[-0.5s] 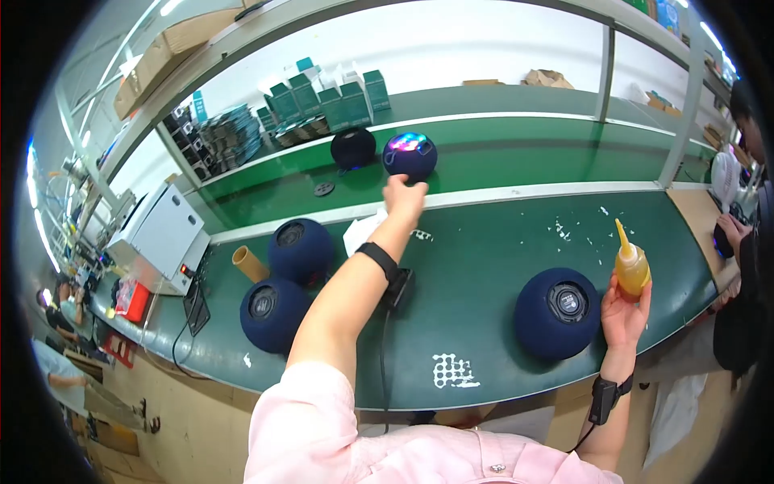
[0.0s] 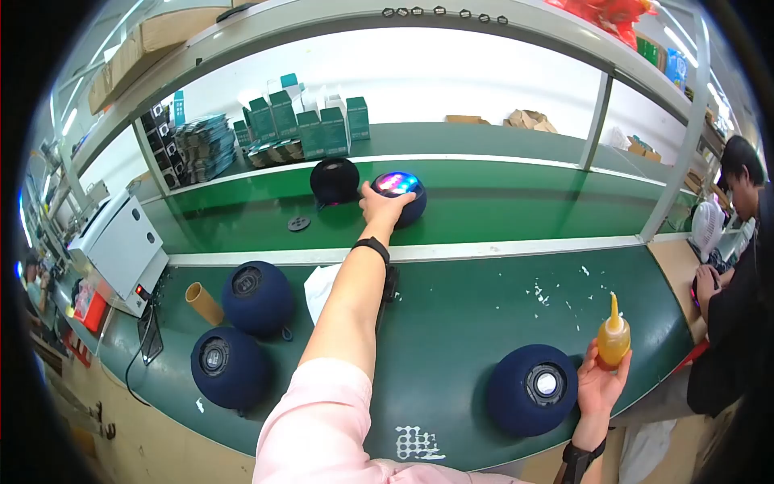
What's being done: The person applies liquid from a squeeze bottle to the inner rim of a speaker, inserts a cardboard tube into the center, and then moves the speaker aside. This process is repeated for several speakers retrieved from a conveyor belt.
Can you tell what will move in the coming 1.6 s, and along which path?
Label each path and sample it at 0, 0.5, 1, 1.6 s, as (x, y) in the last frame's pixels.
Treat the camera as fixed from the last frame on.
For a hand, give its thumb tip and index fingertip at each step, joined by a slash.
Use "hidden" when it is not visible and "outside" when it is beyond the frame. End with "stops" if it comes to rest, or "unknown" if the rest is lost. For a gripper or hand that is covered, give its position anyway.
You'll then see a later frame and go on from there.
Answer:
navy round speaker with colored lights: (399, 197) (424, 251) (453, 283) (441, 292)
left hand: (411, 198)/(363, 184) (418, 269)/(450, 240) (475, 275)/(488, 243) (371, 201)/(364, 166)

